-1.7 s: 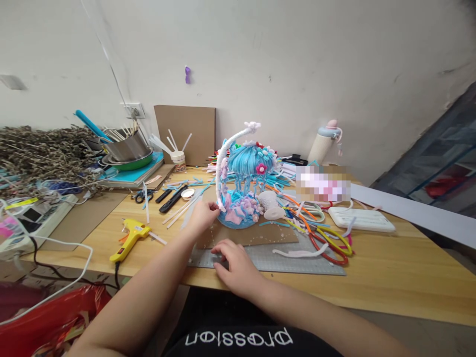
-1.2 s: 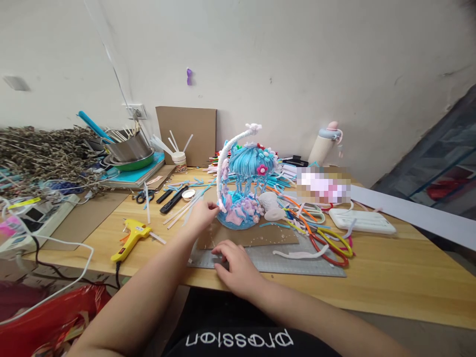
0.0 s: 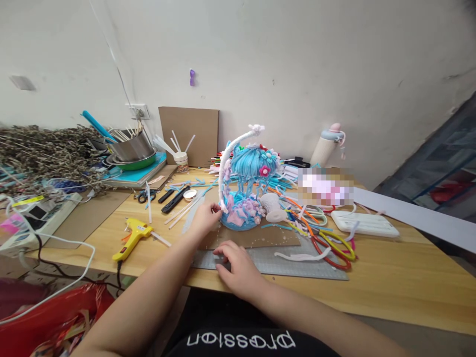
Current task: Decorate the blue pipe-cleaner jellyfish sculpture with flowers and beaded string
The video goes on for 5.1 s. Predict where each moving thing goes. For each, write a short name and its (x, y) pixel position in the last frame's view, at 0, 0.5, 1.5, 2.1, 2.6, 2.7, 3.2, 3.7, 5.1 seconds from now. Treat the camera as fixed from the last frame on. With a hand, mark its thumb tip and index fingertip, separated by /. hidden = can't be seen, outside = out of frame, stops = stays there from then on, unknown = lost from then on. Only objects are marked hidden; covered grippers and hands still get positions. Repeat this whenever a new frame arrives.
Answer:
length of clear beaded string: (254, 242) (253, 242) (253, 241) (240, 240) (216, 226) (211, 227) (212, 238) (208, 242) (210, 242)
right hand: (220, 267)/(214, 257) (221, 267)/(214, 257) (222, 267)/(214, 255) (255, 260)/(252, 252) (223, 247)/(209, 235) (214, 246)/(200, 229) (208, 248)/(195, 229) (220, 266)/(206, 257) (222, 267)/(210, 267)

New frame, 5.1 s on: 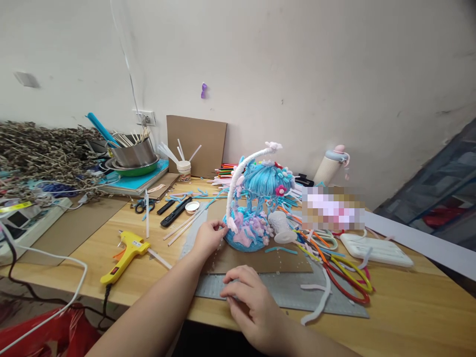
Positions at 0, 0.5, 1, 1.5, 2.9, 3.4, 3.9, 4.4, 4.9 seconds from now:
white spool of beaded string: (281, 227) (281, 227) (281, 227) (281, 227) (328, 222) (318, 217) (296, 214) (285, 220) (285, 218)
length of clear beaded string: (215, 263) (213, 262) (214, 263) (213, 263) (258, 270) (255, 266) (252, 263) (248, 261) (245, 263)
right hand: (235, 299)/(221, 299) (234, 299)/(222, 300) (233, 300)/(221, 302) (232, 314)/(220, 311) (342, 223)/(335, 219) (331, 219)/(325, 214) (296, 221)/(301, 209) (286, 230)/(287, 214) (285, 229)/(287, 215)

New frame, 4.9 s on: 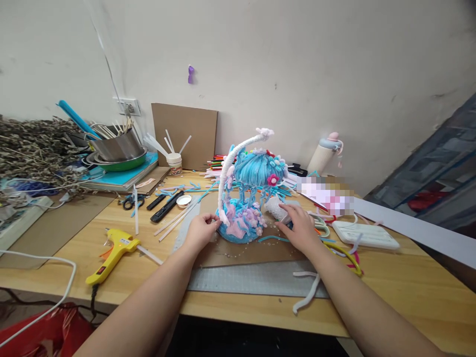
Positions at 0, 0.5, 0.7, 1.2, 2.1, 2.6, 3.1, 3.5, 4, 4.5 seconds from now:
right hand: (277, 221)/(280, 206) (294, 213)/(297, 203) (298, 213)/(301, 204) (294, 217)/(295, 215) (286, 227)/(299, 242) (286, 226)/(300, 243) (286, 227)/(302, 243) (286, 227)/(301, 243) (284, 228)/(298, 243) (283, 228)/(297, 243)

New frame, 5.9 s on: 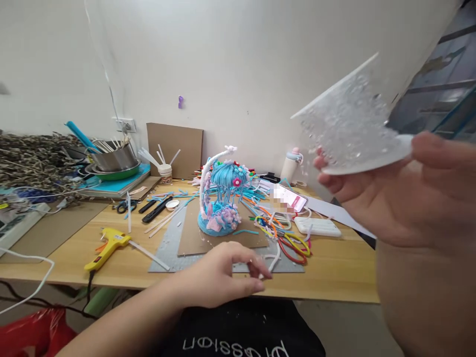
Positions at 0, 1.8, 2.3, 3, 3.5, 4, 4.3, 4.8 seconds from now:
white spool of beaded string: (351, 121) hidden hidden (282, 188) (223, 244) (253, 281) (264, 233) (254, 231)
length of clear beaded string: (279, 253) (261, 139) (257, 144) (192, 217) (203, 268) (215, 243) (214, 247) (239, 243)
left hand: (264, 280)/(269, 272) (203, 165)/(203, 171) (209, 164)/(208, 168) (164, 208)/(162, 215) (215, 258)/(219, 240) (198, 243)/(195, 263) (183, 252)/(174, 266) (241, 249)/(241, 237)

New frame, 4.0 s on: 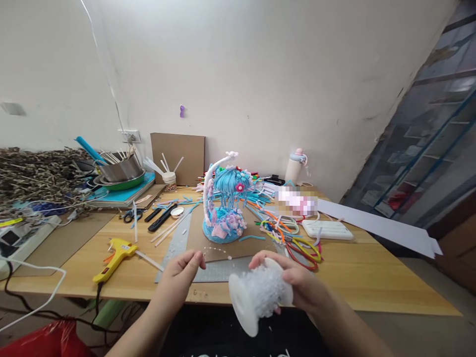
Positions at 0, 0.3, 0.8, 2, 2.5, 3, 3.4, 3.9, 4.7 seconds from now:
white spool of beaded string: (260, 294) (270, 241) (260, 239) (254, 212) (257, 217) stops
length of clear beaded string: (220, 252) (219, 256) (245, 251) (256, 245) (265, 236) (264, 236) (259, 232) (263, 225) (260, 229)
scissors with red and yellow handles: (299, 249) (299, 249) (299, 249) (299, 249) (299, 249) (297, 246) (342, 239) (296, 244) (284, 247)
left hand: (203, 253)/(201, 273) (187, 262)/(179, 278) (248, 257)/(247, 244) (258, 256)/(257, 261) (264, 254)/(265, 258) (260, 246)/(261, 251) (255, 226)/(253, 227) (266, 221)/(266, 228) (260, 227)/(260, 233)
right hand: (278, 278)/(254, 267) (281, 244)/(276, 233) (275, 236)/(265, 234) (266, 222)/(256, 216) (287, 218)/(280, 217) (307, 255)/(304, 254) (326, 240)/(334, 250) (287, 243)/(297, 255) (275, 242)/(284, 255)

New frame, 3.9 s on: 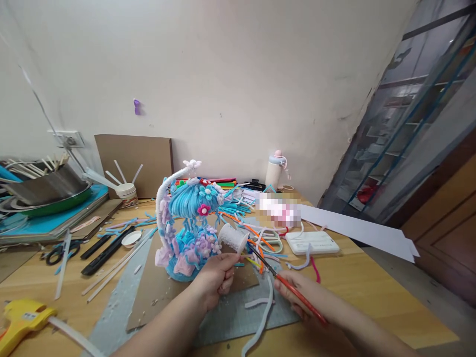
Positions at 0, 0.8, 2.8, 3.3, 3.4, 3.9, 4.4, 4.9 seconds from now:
length of clear beaded string: (239, 258) (236, 262) outside outside outside outside outside (194, 311)
scissors with red and yellow handles: (281, 281) (266, 277) (300, 288) stops
left hand: (242, 254)/(244, 260) (235, 260)/(236, 267) outside outside outside outside (164, 291)/(166, 276) (147, 284)/(150, 272)
right hand: (270, 284)/(283, 295) (255, 279)/(267, 293) unknown

